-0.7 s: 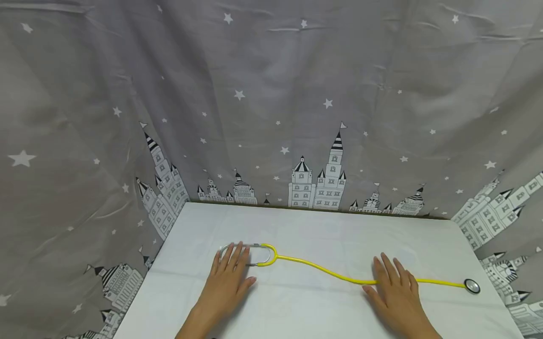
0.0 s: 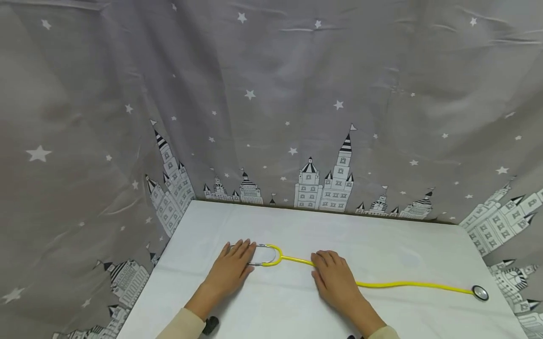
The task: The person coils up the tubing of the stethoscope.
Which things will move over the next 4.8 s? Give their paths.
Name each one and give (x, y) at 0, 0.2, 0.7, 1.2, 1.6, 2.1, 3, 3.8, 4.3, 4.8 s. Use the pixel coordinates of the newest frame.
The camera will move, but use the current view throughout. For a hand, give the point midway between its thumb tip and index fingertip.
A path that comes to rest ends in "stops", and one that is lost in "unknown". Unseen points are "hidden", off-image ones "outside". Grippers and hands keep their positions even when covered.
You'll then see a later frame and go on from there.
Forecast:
yellow stethoscope: (307, 262) (307, 262) (309, 257) (314, 251) (318, 254) (323, 248) (306, 241) (306, 270) (309, 280) (311, 285)
left hand: (244, 255) (244, 254) (246, 254) (247, 258) (244, 260) (247, 258) (255, 255) (271, 270) (277, 275) (282, 278)
right hand: (302, 263) (302, 262) (304, 258) (310, 253) (323, 255) (332, 252) (303, 240) (286, 246) (286, 254) (286, 259)

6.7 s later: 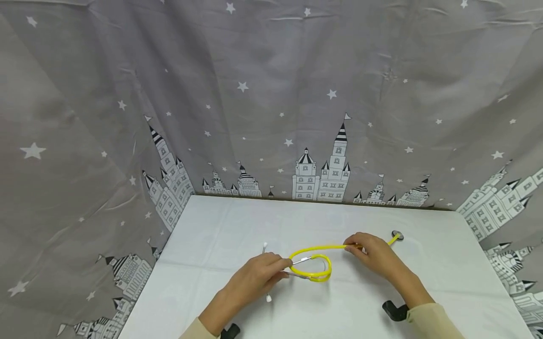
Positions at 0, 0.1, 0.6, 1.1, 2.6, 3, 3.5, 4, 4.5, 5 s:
yellow stethoscope: (312, 274) (311, 269) (295, 249) (293, 249) (323, 295) (328, 294) (329, 294) (330, 293) (324, 288) (314, 278)
left hand: (280, 272) (278, 269) (268, 255) (266, 259) (294, 296) (301, 291) (303, 290) (307, 289) (299, 286) (290, 278)
right hand: (335, 248) (334, 252) (318, 294) (309, 297) (304, 249) (298, 264) (297, 267) (301, 265) (314, 254) (327, 259)

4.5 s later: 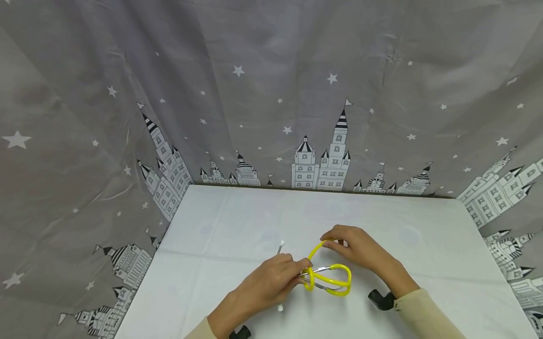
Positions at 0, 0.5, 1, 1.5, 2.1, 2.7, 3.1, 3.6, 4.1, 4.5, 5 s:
yellow stethoscope: (322, 278) (313, 267) (293, 247) (297, 249) (300, 247) (315, 275) (319, 280) (323, 284) (317, 283) (309, 280) (298, 255)
left hand: (298, 275) (289, 268) (272, 248) (278, 250) (283, 249) (296, 273) (299, 276) (301, 275) (296, 278) (287, 276) (277, 255)
right hand: (313, 244) (326, 249) (315, 285) (293, 297) (292, 275) (304, 244) (306, 250) (309, 259) (317, 254) (341, 240) (333, 260)

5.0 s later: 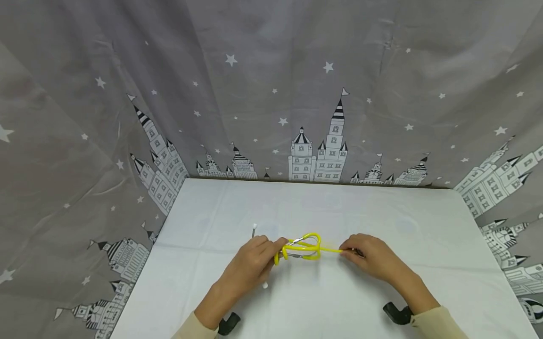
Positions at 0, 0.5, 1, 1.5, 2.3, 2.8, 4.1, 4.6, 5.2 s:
yellow stethoscope: (294, 248) (281, 239) (296, 261) (315, 278) (319, 282) (311, 277) (299, 241) (299, 240) (305, 244)
left hand: (273, 249) (263, 241) (281, 257) (295, 274) (297, 274) (290, 272) (279, 241) (278, 241) (284, 243)
right hand: (330, 253) (293, 302) (291, 261) (302, 238) (308, 252) (322, 241) (304, 270) (299, 270) (309, 257)

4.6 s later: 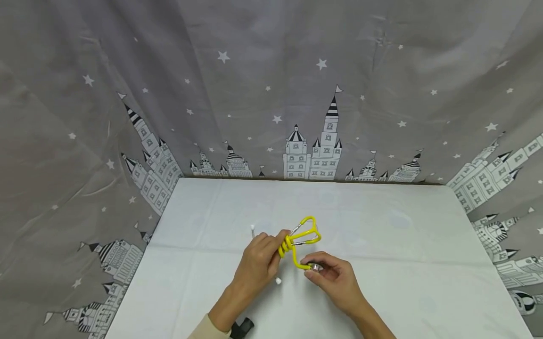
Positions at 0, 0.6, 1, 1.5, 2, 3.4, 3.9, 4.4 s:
yellow stethoscope: (294, 238) (300, 242) (304, 247) (299, 250) (297, 252) (299, 258) (305, 260) (306, 263)
left hand: (273, 239) (279, 241) (282, 246) (277, 250) (274, 252) (277, 257) (281, 257) (275, 260)
right hand: (294, 268) (304, 256) (305, 253) (300, 258) (303, 256) (313, 256) (322, 263) (323, 268)

